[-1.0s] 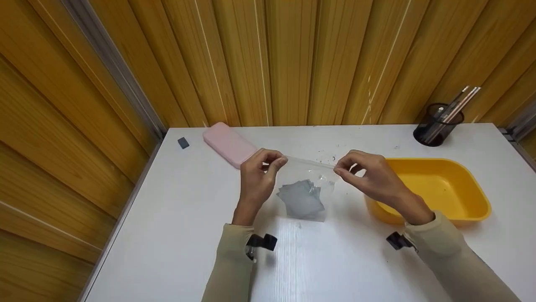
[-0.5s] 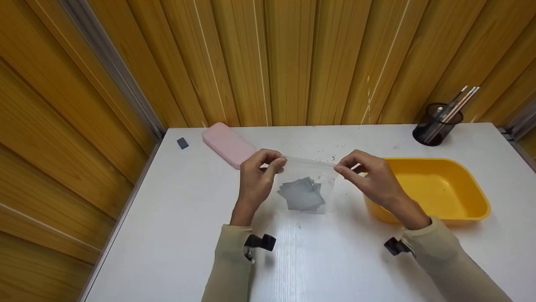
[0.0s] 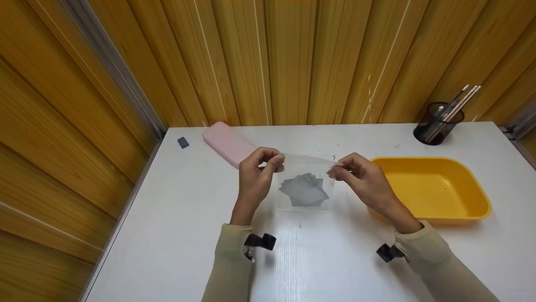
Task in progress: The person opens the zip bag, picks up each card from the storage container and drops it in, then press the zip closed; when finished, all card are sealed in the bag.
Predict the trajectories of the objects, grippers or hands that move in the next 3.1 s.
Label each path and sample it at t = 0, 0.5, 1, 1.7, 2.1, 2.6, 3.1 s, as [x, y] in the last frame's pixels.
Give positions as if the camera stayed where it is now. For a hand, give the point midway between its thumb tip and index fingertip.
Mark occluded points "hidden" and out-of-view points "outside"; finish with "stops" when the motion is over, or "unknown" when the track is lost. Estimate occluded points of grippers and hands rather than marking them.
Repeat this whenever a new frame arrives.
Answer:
clear zip bag with gray cards: [304, 184] [308, 189] [310, 200] [304, 197] [308, 189] [312, 184] [301, 188]
left hand: [287, 160] [294, 160] [306, 171] [295, 164] [294, 165] [288, 169] [281, 170]
right hand: [339, 174] [339, 172] [326, 183] [325, 189] [333, 182] [336, 175] [328, 182]

